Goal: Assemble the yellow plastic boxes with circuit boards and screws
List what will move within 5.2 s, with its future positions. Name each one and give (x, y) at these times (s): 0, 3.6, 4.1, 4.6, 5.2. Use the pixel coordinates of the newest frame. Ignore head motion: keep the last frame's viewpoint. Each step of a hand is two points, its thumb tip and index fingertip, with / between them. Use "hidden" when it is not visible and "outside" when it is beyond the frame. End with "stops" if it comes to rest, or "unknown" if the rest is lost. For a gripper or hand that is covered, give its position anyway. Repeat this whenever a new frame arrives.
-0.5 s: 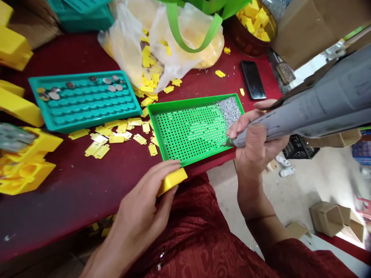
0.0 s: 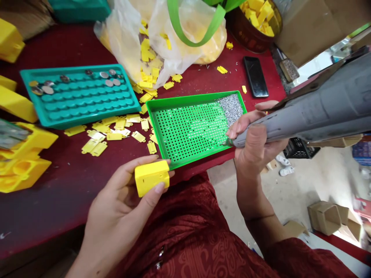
grey electric screwdriver: (307, 113) (232, 120) stops
open yellow plastic box: hidden (27, 167) (27, 167) (33, 178) outside

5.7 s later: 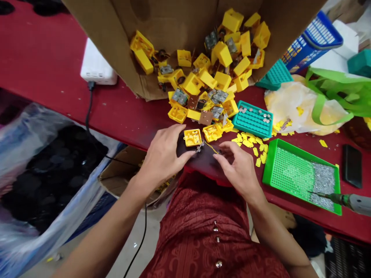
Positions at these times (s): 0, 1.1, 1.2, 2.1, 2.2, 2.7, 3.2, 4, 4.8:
open yellow plastic box: (192, 137) (209, 158) (210, 158) (229, 176) (229, 177) (230, 177) (235, 175) stops
small circuit board with wired buzzer: (199, 148) (223, 166) (223, 166) (249, 161) (249, 165) (249, 162) (260, 162) (259, 164) (257, 164)
left hand: (191, 151)/(187, 129) (216, 152)/(215, 148) (217, 153)/(214, 146) (241, 185)/(242, 164) (242, 186)/(243, 165) (244, 189)/(243, 163) (251, 181)/(250, 162) (250, 184)/(248, 166) (248, 186)/(250, 166)
right hand: (215, 155)/(216, 149) (239, 164)/(235, 164) (238, 164)/(233, 165) (246, 183)/(244, 180) (245, 182)/(242, 181) (246, 182)/(242, 191) (258, 181)/(249, 182) (255, 187)/(252, 187) (252, 186)/(249, 189)

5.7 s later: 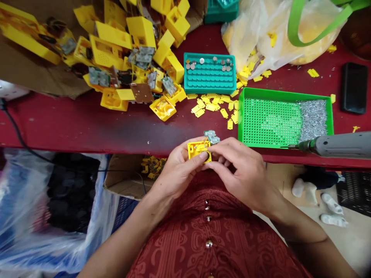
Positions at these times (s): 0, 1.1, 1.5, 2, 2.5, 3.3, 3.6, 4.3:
open yellow plastic box: (199, 151) (178, 161) (169, 162) (152, 158) (147, 156) (154, 164) (160, 164) (169, 161)
small circuit board with wired buzzer: (212, 137) (196, 140) (182, 140) (159, 132) (138, 158) (158, 164) (161, 167) (170, 164)
left hand: (211, 151)/(209, 140) (191, 162)/(188, 148) (181, 162)/(177, 152) (144, 146)/(162, 142) (134, 135)/(152, 143) (154, 171)/(158, 147) (170, 172)/(166, 145) (178, 170)/(175, 140)
right hand: (210, 159)/(206, 154) (206, 142)/(201, 134) (183, 142)/(186, 131) (168, 129)/(162, 130) (145, 160)/(127, 164) (165, 163)/(159, 165) (169, 164)/(161, 166) (177, 158)/(178, 169)

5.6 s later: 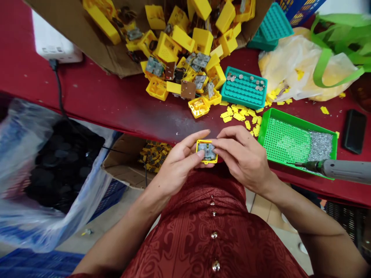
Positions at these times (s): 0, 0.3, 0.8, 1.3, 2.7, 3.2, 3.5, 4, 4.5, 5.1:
open yellow plastic box: (207, 151) (207, 152) (211, 153) (209, 157) (211, 156) (212, 156) (213, 155) (217, 155) (224, 154) (225, 152)
small circuit board with wired buzzer: (207, 151) (207, 152) (211, 153) (209, 157) (211, 156) (212, 156) (213, 155) (217, 155) (224, 154) (225, 152)
left hand: (209, 151)/(210, 133) (210, 149)/(211, 135) (215, 149)/(215, 137) (214, 156)/(215, 142) (217, 155)/(215, 141) (217, 154)/(215, 142) (219, 155)/(218, 144) (223, 154)/(222, 142) (227, 154)/(227, 141) (231, 161)/(228, 139)
right hand: (218, 149)/(210, 147) (216, 153)/(211, 152) (217, 152)/(217, 152) (216, 155)/(216, 155) (216, 155)/(216, 153) (219, 161)/(215, 151) (218, 160)/(216, 151) (221, 159)/(220, 151) (224, 161)/(227, 151) (232, 158)/(230, 144)

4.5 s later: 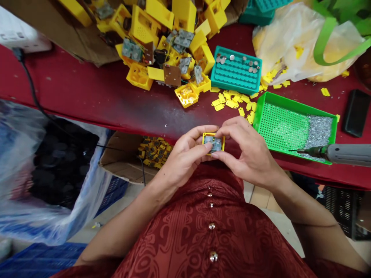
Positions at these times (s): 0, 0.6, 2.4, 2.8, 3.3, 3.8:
grey electric screwdriver: (347, 154) (347, 154) hidden outside outside outside
open yellow plastic box: (213, 144) (214, 142) (255, 137) (263, 138) (261, 149) (257, 150)
small circuit board with wired buzzer: (213, 144) (214, 141) (254, 137) (263, 139) (260, 149) (256, 151)
left hand: (216, 144)/(217, 130) (221, 150)/(218, 127) (262, 137)/(259, 120) (271, 138)/(267, 126) (270, 146)/(267, 136) (264, 149)/(260, 138)
right hand: (214, 152)/(216, 140) (222, 148)/(219, 132) unknown

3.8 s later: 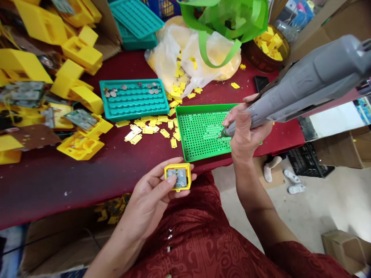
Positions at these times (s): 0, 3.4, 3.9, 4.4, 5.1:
open yellow plastic box: (178, 177) (183, 187) (142, 183) (117, 189) (74, 193)
small circuit board with wired buzzer: (178, 178) (185, 187) (142, 183) (112, 189) hidden
left hand: (182, 173)/(182, 160) (190, 189)/(195, 174) (143, 185)/(150, 161) (110, 187)/(131, 160) (42, 192)/(94, 167)

